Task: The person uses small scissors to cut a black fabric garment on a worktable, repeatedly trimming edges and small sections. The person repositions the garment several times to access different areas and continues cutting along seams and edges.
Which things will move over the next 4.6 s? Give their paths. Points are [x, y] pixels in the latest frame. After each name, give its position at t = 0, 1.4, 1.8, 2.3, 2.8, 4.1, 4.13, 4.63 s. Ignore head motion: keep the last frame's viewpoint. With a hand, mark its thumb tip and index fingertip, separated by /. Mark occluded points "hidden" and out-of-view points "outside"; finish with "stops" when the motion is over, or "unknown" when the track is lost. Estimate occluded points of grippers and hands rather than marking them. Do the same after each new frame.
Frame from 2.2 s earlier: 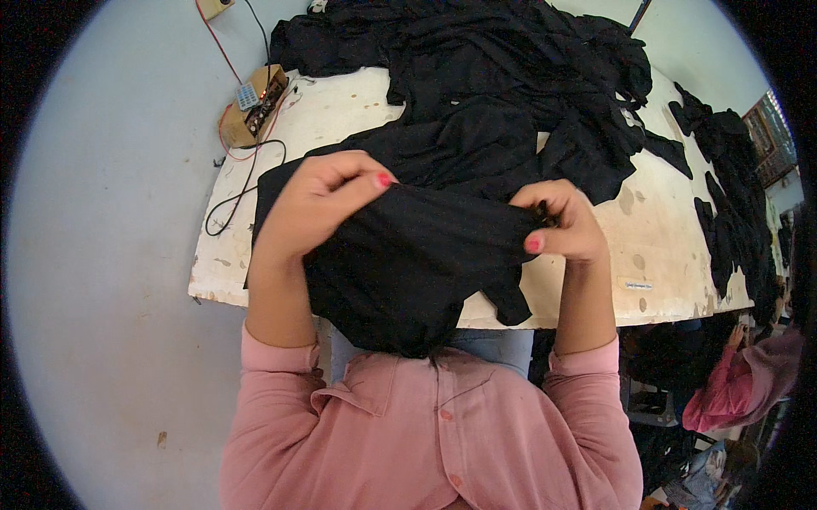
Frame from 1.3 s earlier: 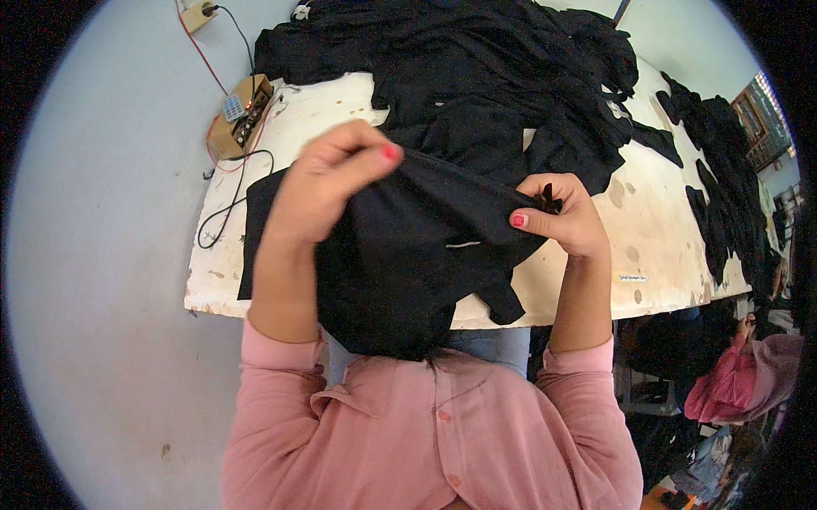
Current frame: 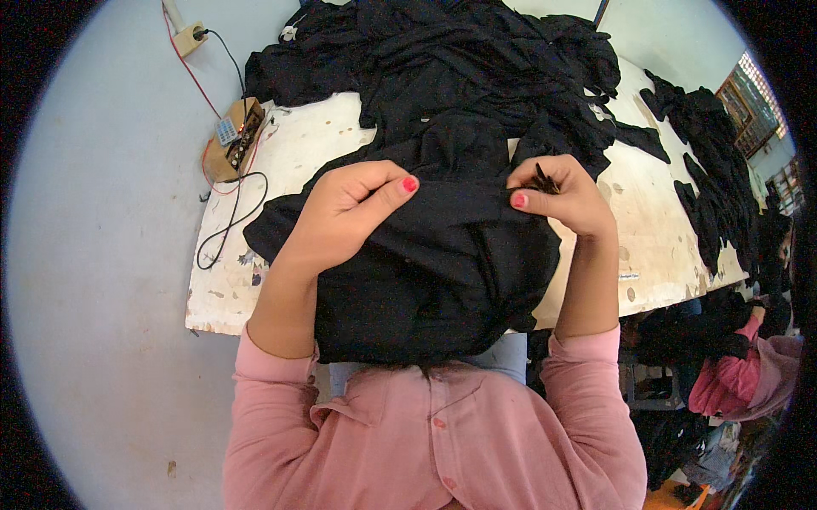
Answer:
black garment with white flower and buttons: [421, 249] [466, 252] [440, 203] [438, 214] [436, 206] [422, 177] [422, 178] [456, 238]
small yellow-handled thread scissors: [545, 182] [666, 211] [619, 198] [541, 140] [570, 140] [511, 221] [511, 221] [516, 216]
left hand: [406, 184]/[400, 195] [417, 185]/[415, 170] [331, 108]/[341, 89] [424, 170]/[408, 113] [367, 127]/[366, 135] [459, 230]/[456, 211] [460, 231]/[458, 212] [461, 201]/[458, 199]
right hand: [506, 198]/[510, 193] [666, 197]/[644, 210] [597, 190]/[597, 195] [503, 117]/[503, 127] [541, 117]/[536, 126] [481, 212]/[474, 208] [483, 213]/[475, 210] [482, 207]/[487, 221]

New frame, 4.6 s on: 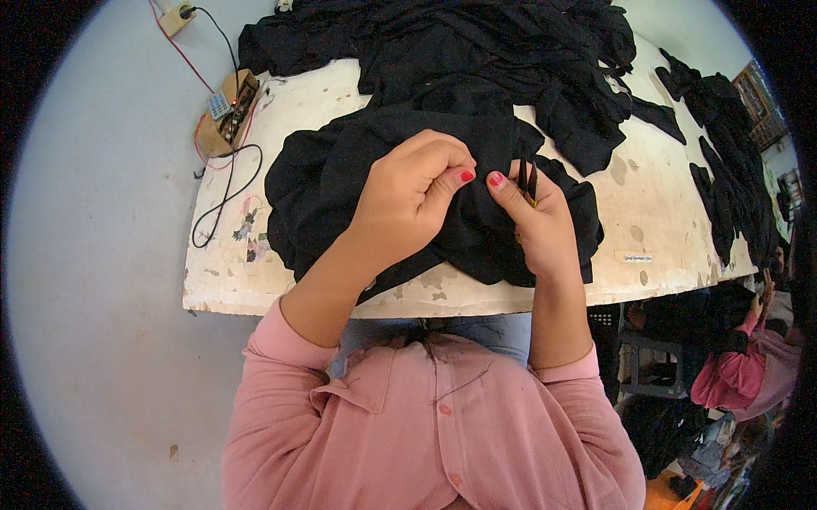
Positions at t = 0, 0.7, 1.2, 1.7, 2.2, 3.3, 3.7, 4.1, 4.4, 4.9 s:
black garment with white flower and buttons: [460, 210] [433, 207] [424, 207] [427, 208] [438, 212] [442, 205] [445, 205] [459, 206] [437, 199] [437, 205]
small yellow-handled thread scissors: [526, 187] [590, 196] [479, 201] [569, 201] [562, 167] [553, 151] [566, 153] [625, 168] [527, 179] [513, 234]
left hand: [466, 170]/[462, 168] [376, 162]/[373, 161] [414, 165]/[400, 158] [375, 144]/[382, 109] [427, 123]/[416, 135] [430, 137]/[425, 122] [427, 137]/[430, 143] [385, 208]/[359, 143] [343, 173]/[329, 118] [335, 150]/[326, 162]
right hand: [489, 177]/[494, 192] [560, 193]/[560, 171] [453, 214]/[481, 176] [531, 184]/[533, 171] [515, 154]/[516, 148] [527, 131]/[517, 133] [539, 135]/[526, 129] [604, 145]/[621, 146] [515, 193]/[527, 159] [486, 243]/[520, 207]

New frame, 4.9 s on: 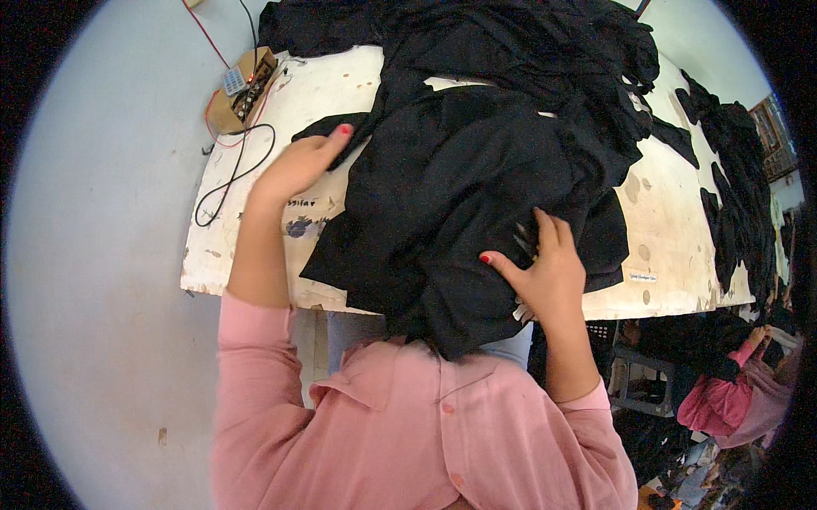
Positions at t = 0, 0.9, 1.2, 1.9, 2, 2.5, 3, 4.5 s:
black garment with white flower and buttons: [453, 204] [471, 205] [464, 214] [477, 205] [480, 209] [458, 211] [462, 213] [455, 187]
small yellow-handled thread scissors: [527, 241] [538, 183] [606, 248] [635, 270] [616, 262] [524, 228] [563, 219] [552, 244]
left hand: [354, 138]/[342, 149] [443, 219]/[425, 165] [422, 247]/[389, 176] [441, 111]/[444, 90] [448, 128]/[459, 105] [426, 264]/[380, 178] [375, 230]/[364, 196] [234, 26]/outside
right hand: [499, 248]/[536, 215] [538, 187]/[542, 154] [585, 243]/[585, 226] [611, 271]/[614, 248] [576, 231]/[580, 202] [493, 252]/[525, 184] [543, 214]/[560, 179] [514, 245]/[515, 239]

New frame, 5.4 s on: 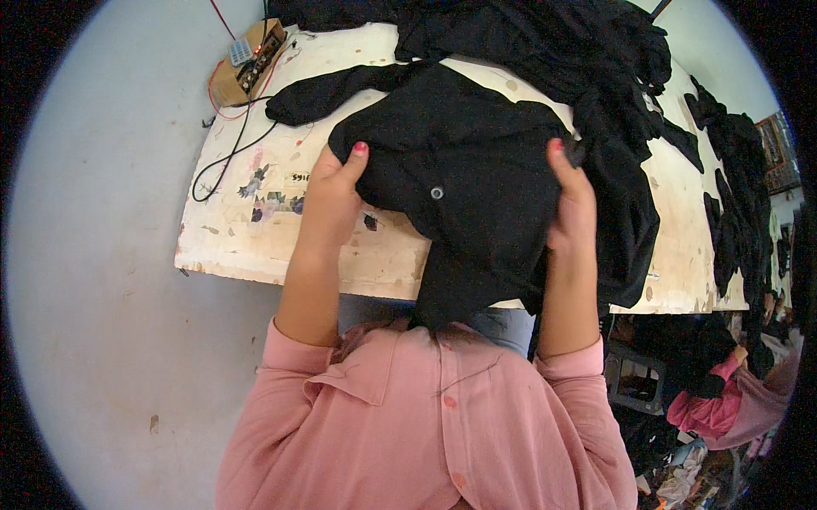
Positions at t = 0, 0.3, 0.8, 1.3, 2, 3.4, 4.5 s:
black garment with white flower and buttons: [479, 191] [482, 190] [487, 195] [497, 193] [490, 164] [495, 164] [498, 168]
small yellow-handled thread scissors: [574, 156] [588, 155] [575, 164] [588, 169] [482, 206] [502, 211] [489, 216]
left hand: [371, 143]/[377, 122] [360, 141]/[371, 126] [398, 187]/[367, 204] [436, 191]/[409, 155] [454, 232]/[451, 179] [456, 227]/[458, 171] [438, 230]/[457, 176]
right hand: [541, 143]/[526, 140] [570, 143]/[552, 136] [548, 153]/[554, 158] [568, 167]/[588, 150] [495, 225]/[490, 185] [508, 228]/[509, 186] [497, 231]/[492, 195]

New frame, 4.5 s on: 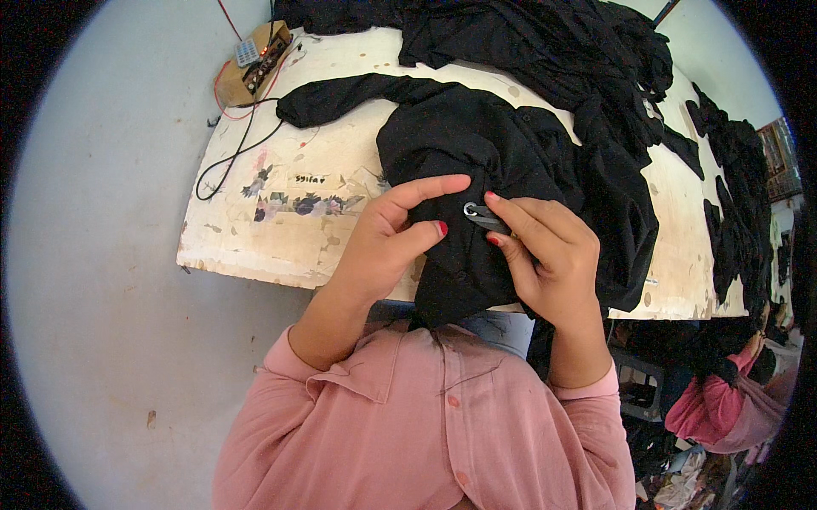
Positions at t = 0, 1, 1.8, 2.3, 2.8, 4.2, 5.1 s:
black garment with white flower and buttons: [498, 172] [502, 189] [508, 191] [511, 166] [507, 185] [502, 175] [505, 183]
small yellow-handled thread scissors: [489, 219] [555, 194] [570, 176] [534, 217] [586, 213] [515, 203] [564, 201]
left hand: [438, 232]/[458, 180] [419, 140]/[440, 139] [443, 205]/[468, 183] [461, 205]/[457, 180] [466, 195]/[482, 176] [464, 201]/[480, 178] [446, 170]/[471, 162]
right hand: [496, 234]/[491, 198] [525, 195]/[525, 182] [546, 158]/[560, 146] [496, 198]/[504, 190] [542, 207]/[557, 186] [524, 223]/[522, 181] [520, 201]/[525, 193]

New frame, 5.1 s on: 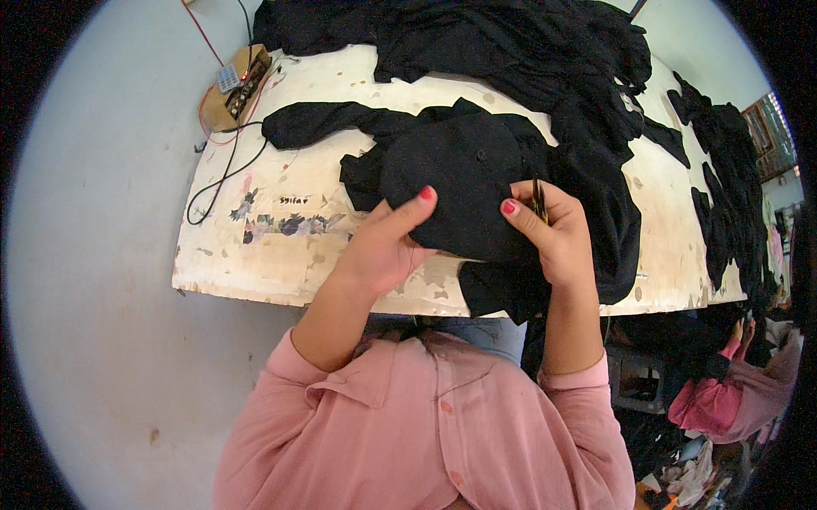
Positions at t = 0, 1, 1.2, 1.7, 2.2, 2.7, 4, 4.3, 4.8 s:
black garment with white flower and buttons: [479, 191] [500, 193] [497, 195] [485, 179] [493, 198] [490, 197] [493, 196] [494, 195] [487, 189]
small yellow-handled thread scissors: [539, 204] [442, 290] [482, 335] [512, 249] [561, 223] [585, 190] [486, 346] [554, 216] [517, 220]
left hand: [419, 184]/[445, 173] [395, 171]/[468, 176] [392, 167]/[459, 165] [446, 219]/[456, 185] [443, 207]/[468, 184] [451, 233]/[474, 200] [440, 200]/[463, 184] [437, 197]/[473, 183] [444, 205]/[479, 191]
right hand: [495, 208]/[500, 199] [465, 271]/[445, 247] [468, 341]/[450, 335] [499, 228]/[496, 203] [527, 206]/[531, 187] [553, 171]/[560, 157] [483, 356]/[461, 334] [542, 239]/[567, 178] [516, 233]/[536, 195]

